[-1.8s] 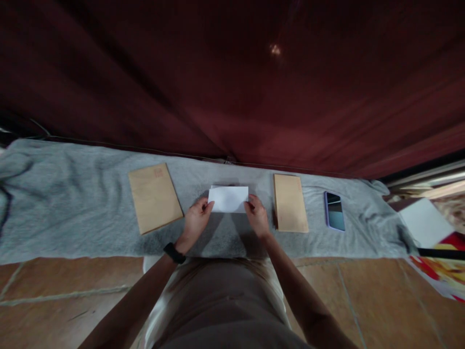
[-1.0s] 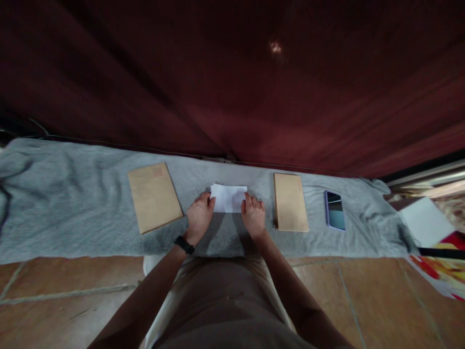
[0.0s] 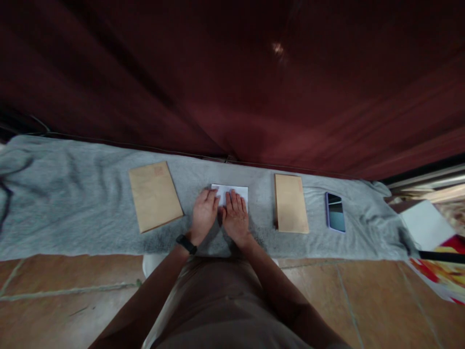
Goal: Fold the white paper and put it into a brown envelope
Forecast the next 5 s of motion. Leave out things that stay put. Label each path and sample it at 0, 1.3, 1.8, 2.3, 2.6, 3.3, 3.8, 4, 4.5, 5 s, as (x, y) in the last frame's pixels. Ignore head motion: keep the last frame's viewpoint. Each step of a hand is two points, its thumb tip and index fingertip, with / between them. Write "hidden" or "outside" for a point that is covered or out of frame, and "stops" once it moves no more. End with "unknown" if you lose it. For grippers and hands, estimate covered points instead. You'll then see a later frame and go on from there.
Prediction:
white paper: (230, 197) (226, 196) (227, 201) (228, 201) (229, 201) (232, 222) stops
left hand: (218, 199)/(218, 190) (222, 208)/(222, 192) (216, 218)/(212, 200) (208, 217)/(217, 206) (211, 215)/(219, 205) (217, 210)/(216, 214) (215, 210)/(212, 203) (213, 217)/(211, 207) (212, 223)/(212, 215) (212, 224)/(213, 217)
right hand: (223, 209)/(227, 194) (225, 203)/(229, 190) (239, 205)/(245, 192) (231, 214)/(225, 205) (235, 213)/(227, 207) (241, 202)/(237, 201) (219, 218)/(216, 206) (218, 218)/(217, 205) (228, 219)/(229, 204) (242, 219)/(246, 204)

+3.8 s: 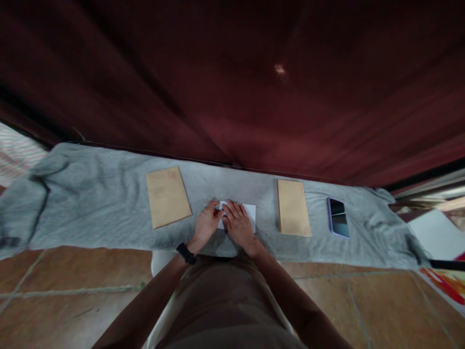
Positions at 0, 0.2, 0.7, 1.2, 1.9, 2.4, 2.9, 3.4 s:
brown envelope: (169, 197) (169, 197) (169, 197) (169, 197) (167, 195) (200, 205) (205, 229) (213, 232)
left hand: (220, 211)/(218, 205) (219, 218)/(217, 209) (218, 223)/(218, 216) (218, 224)/(218, 218) (169, 226)/(172, 218) (216, 234)/(220, 232) (209, 252)/(213, 216) (209, 256)/(225, 215)
right hand: (224, 219)/(222, 207) (223, 219)/(223, 207) (233, 220)/(234, 206) (246, 221)/(250, 206) (234, 227)/(234, 213) (215, 218)/(210, 218) (230, 240)/(225, 235) (237, 241)/(232, 238)

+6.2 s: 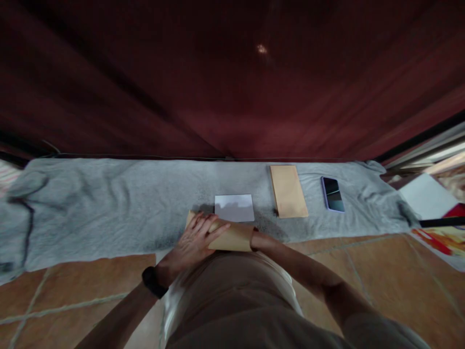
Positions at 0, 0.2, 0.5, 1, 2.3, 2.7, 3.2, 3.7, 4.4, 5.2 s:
white paper: (234, 208) (234, 208) (234, 208) (234, 208) (242, 214) (240, 215) (240, 211) hidden hidden hidden
brown envelope: (220, 234) (203, 227) (195, 225) (187, 223) (186, 222) (190, 222) (202, 219) (207, 216) (207, 213) (223, 189)
left hand: (211, 245)/(226, 225) (197, 238)/(207, 215) (191, 235)/(191, 210) (187, 234)/(182, 209) (189, 233)/(185, 209) (193, 233)/(193, 208) (203, 233)/(201, 204) (207, 231)/(208, 202) (207, 225)/(211, 200) (243, 217)/(236, 209)

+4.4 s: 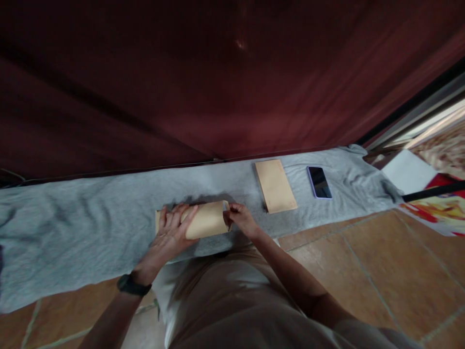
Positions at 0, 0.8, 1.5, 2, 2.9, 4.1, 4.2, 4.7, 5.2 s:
brown envelope: (194, 221) (206, 195) (208, 196) stops
left hand: (195, 233)/(196, 207) (229, 220)/(222, 213) (218, 224)/(204, 213) (212, 228)/(207, 215) (199, 211)/(196, 204) (206, 168)/(207, 167) (205, 172)/(206, 168) (210, 204)/(211, 192) (216, 196)/(216, 183)
right hand: (224, 214)/(225, 211) (230, 207)/(231, 207) (224, 216)/(227, 216) (228, 220)/(222, 205) (216, 229)/(209, 216) (215, 228)/(209, 216) (215, 227)/(209, 216) (222, 223)/(211, 215) (223, 222)/(213, 217)

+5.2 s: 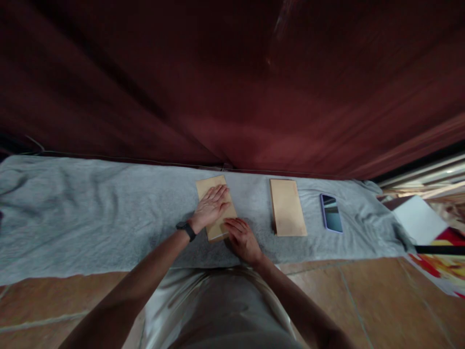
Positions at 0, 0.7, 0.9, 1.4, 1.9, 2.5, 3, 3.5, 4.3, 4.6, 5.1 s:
brown envelope: (217, 207) (217, 203) (217, 203) (217, 204) (218, 205) (217, 205) (218, 207) (219, 207) (220, 203) (238, 194) (232, 207)
left hand: (227, 205)/(229, 191) (223, 242)/(228, 231) (220, 240)/(226, 232) (213, 245)/(222, 238) (215, 241)/(223, 235) (229, 224)/(231, 209) (222, 196)/(220, 183) (227, 195)/(228, 183) (217, 227)/(210, 211) (224, 215)/(224, 201) (234, 230)/(236, 217)
right hand: (231, 235)/(221, 227) (240, 230)/(231, 227) (237, 232)/(231, 230) (237, 233)/(231, 232) (235, 229)/(230, 227) (221, 246)/(221, 230) (220, 246)/(220, 226) (220, 246)/(220, 226) (220, 238)/(222, 220) (245, 220)/(237, 216) (247, 232)/(234, 238)

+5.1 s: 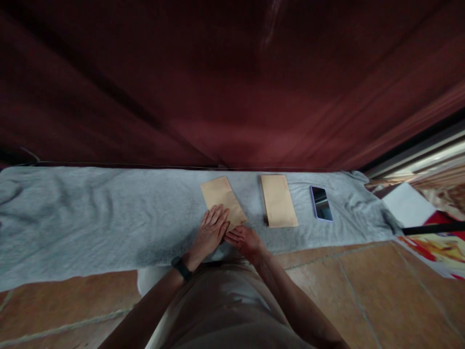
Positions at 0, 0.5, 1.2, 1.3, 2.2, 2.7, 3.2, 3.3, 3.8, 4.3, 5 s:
left hand: (226, 225)/(229, 213) (230, 219)/(233, 209) (232, 192)/(231, 179) (231, 191)/(230, 178) (235, 227)/(240, 212) (231, 203)/(233, 190) (217, 198)/(214, 186) (219, 209)/(218, 195) (225, 249)/(231, 233) (219, 251)/(226, 237) (223, 238)/(231, 234)
right hand: (238, 226)/(227, 233) (233, 238)/(230, 224) (230, 241)/(229, 223) (230, 241)/(230, 223) (231, 244)/(228, 231) (232, 246)/(229, 230) (232, 246)/(229, 231) (232, 246)/(229, 231) (246, 238)/(242, 224) (238, 240)/(232, 227) (242, 221)/(241, 217)

